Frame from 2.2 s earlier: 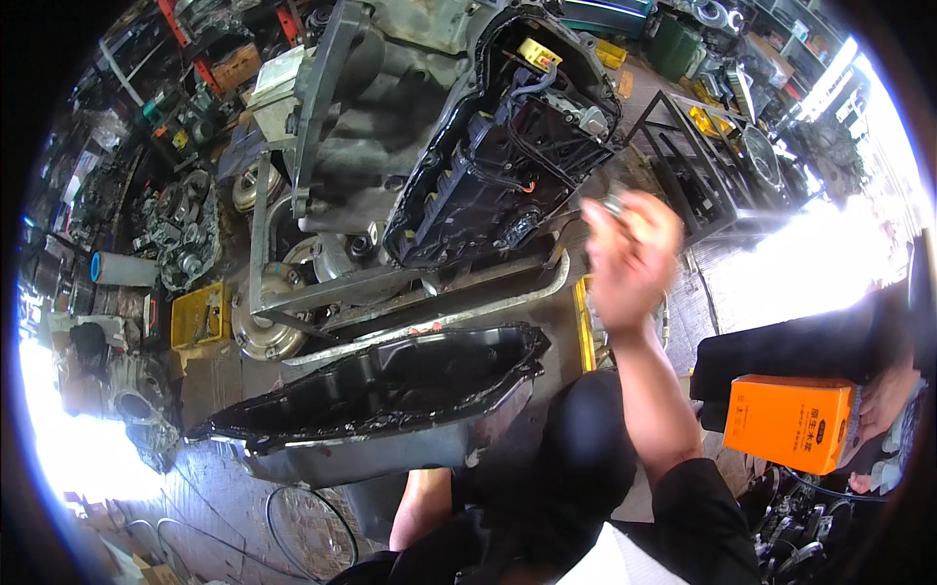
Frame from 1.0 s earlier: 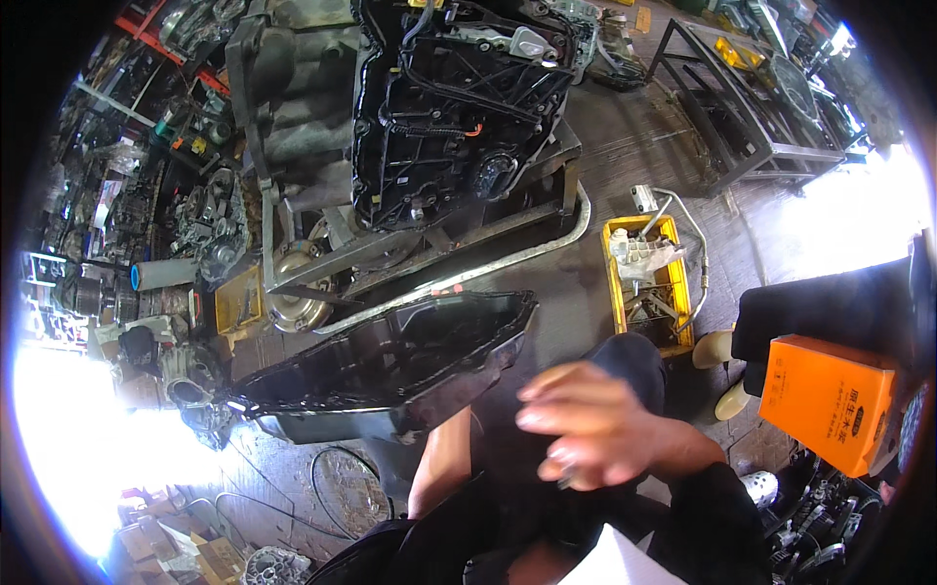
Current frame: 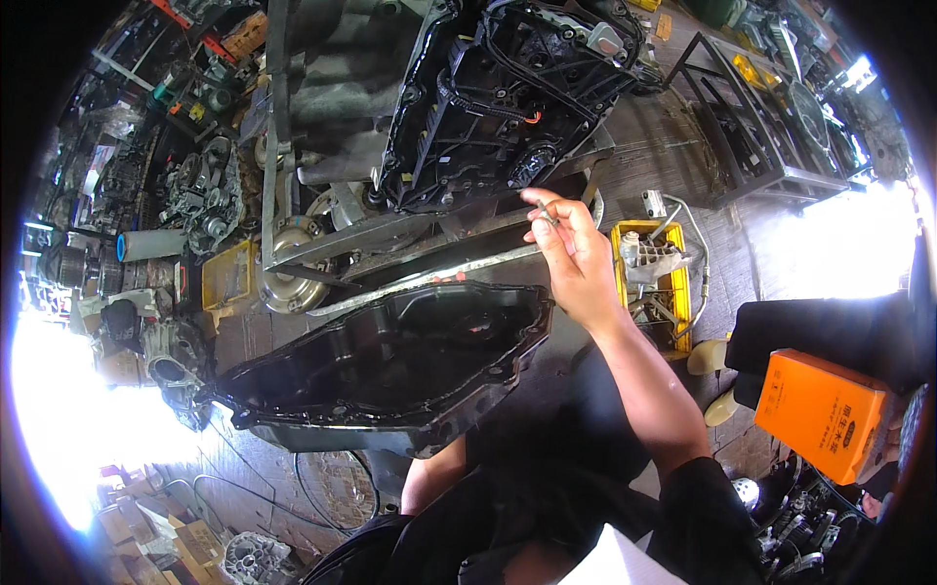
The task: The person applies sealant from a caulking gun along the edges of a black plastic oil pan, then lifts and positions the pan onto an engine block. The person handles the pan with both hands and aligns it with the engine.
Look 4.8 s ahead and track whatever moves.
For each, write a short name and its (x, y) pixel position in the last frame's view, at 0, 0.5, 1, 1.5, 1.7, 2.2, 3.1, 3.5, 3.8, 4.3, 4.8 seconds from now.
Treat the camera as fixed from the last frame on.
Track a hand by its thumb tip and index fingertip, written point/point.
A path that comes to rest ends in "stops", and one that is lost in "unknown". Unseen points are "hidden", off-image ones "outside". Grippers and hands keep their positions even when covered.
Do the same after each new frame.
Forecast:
black oil pan: (388, 369) (387, 368) (388, 366) (386, 350) (409, 340) (501, 180) (514, 88) (517, 93) (518, 91) (520, 96) (511, 87)
metal bolt: (548, 215) (584, 196) (579, 199) (567, 462) (544, 445) (659, 288) (660, 120) (651, 102) (650, 100) (668, 114) (666, 97)
left hand: (414, 313)/(434, 287) (419, 312)/(441, 286) (419, 312)/(442, 284) (415, 308)/(437, 279) (409, 306)/(431, 275) (401, 281)/(404, 252) (424, 214)/(411, 213) (422, 208)/(410, 208) (420, 207)/(410, 204) (420, 217)/(416, 212) (413, 210)/(407, 203)
right hand: (538, 228)/(537, 216) (587, 200)/(568, 192) (589, 213)/(564, 199) (559, 444)/(579, 418) (527, 440)/(548, 416) (627, 284)/(645, 263) (648, 127)/(655, 114) (639, 112)/(648, 101) (638, 110)/(648, 98) (651, 119)/(660, 107) (650, 108)/(658, 92)

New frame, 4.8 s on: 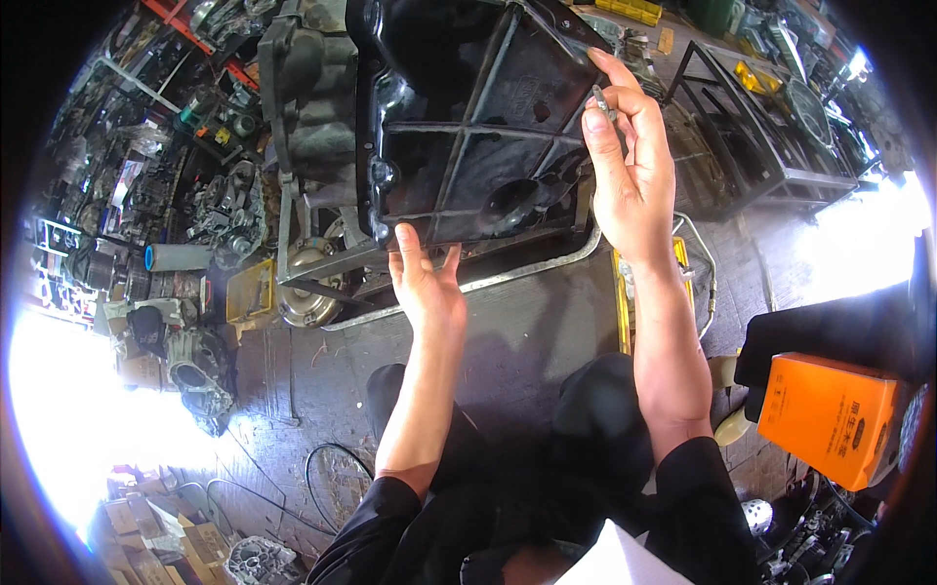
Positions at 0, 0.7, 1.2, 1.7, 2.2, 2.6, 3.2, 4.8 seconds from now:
black oil pan: (471, 114) (481, 115) (482, 116) (489, 111) (481, 101) (477, 97) (480, 99) (506, 114)
metal bolt: (602, 102) (612, 109) (617, 119) (612, 120) (606, 121) (602, 113) (596, 107) outside
left hand: (400, 229)/(400, 224) (409, 223)/(407, 222) (407, 230)/(405, 229) (412, 228)/(406, 225) (414, 225)/(411, 223) (420, 221)/(410, 223) (410, 224)/(410, 225) (453, 217)/(422, 219)
right hand: (585, 116)/(595, 99) (598, 117)/(603, 103) (604, 128)/(602, 112) (602, 128)/(600, 114) (596, 125)/(596, 117) (593, 118)/(590, 107) (582, 114)/(586, 96) outside

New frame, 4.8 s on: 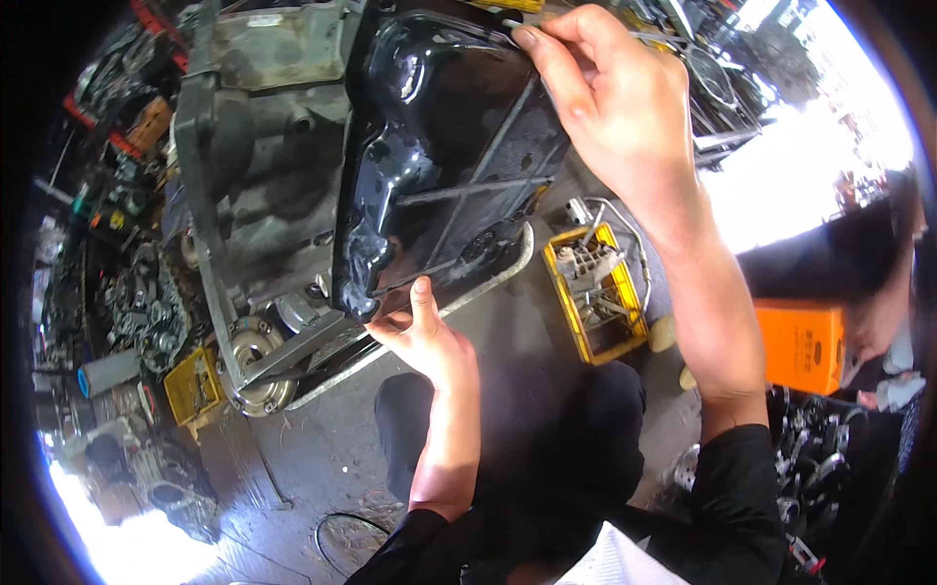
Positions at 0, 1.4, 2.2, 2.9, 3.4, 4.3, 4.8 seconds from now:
black oil pan: (447, 154) (416, 160) (407, 158) (410, 151) (398, 158) (360, 193) (378, 198)
metal bolt: (515, 25) hidden hidden hidden hidden (346, 123) (346, 123)
left hand: (415, 279)/(378, 286) (419, 272)/(388, 277) (412, 268)/(385, 274) (407, 270)/(386, 275) (401, 274)/(383, 275) (385, 308)/(366, 298) (394, 306)/(370, 303)
right hand: (537, 39)/(556, 41) (541, 16)/(556, 50) (517, 18)/(521, 36) (519, 16)/(529, 32) (720, 188)/(714, 183) (599, 316)/(597, 325) (598, 315)/(606, 320)

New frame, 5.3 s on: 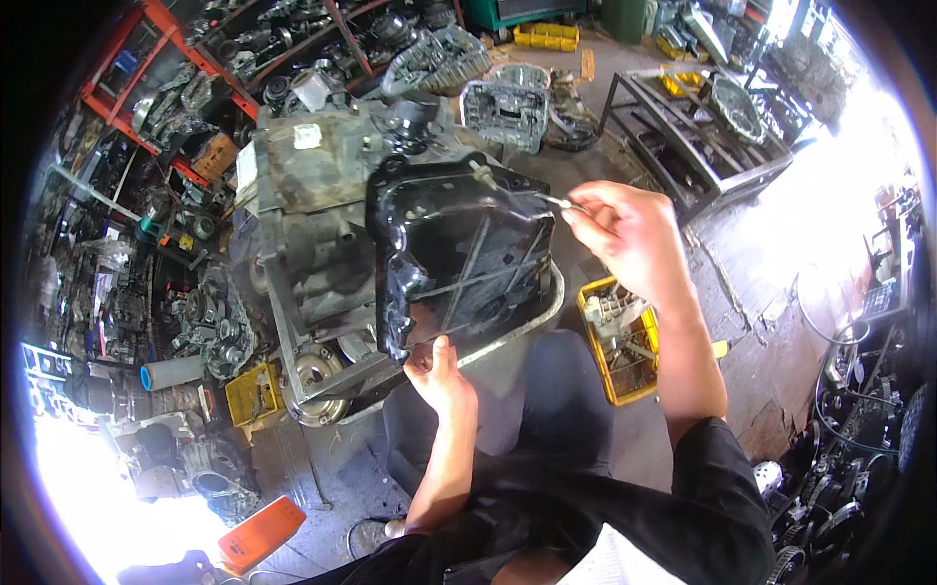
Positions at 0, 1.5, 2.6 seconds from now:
black oil pan: (461, 252) (489, 245) (472, 247)
metal bolt: (556, 202) (586, 123) (536, 173)
left hand: (442, 340)/(414, 340) (474, 304)/(427, 333) (459, 328)/(412, 327)
right hand: (573, 217)/(577, 202) (591, 142)/(602, 134) (551, 184)/(560, 181)

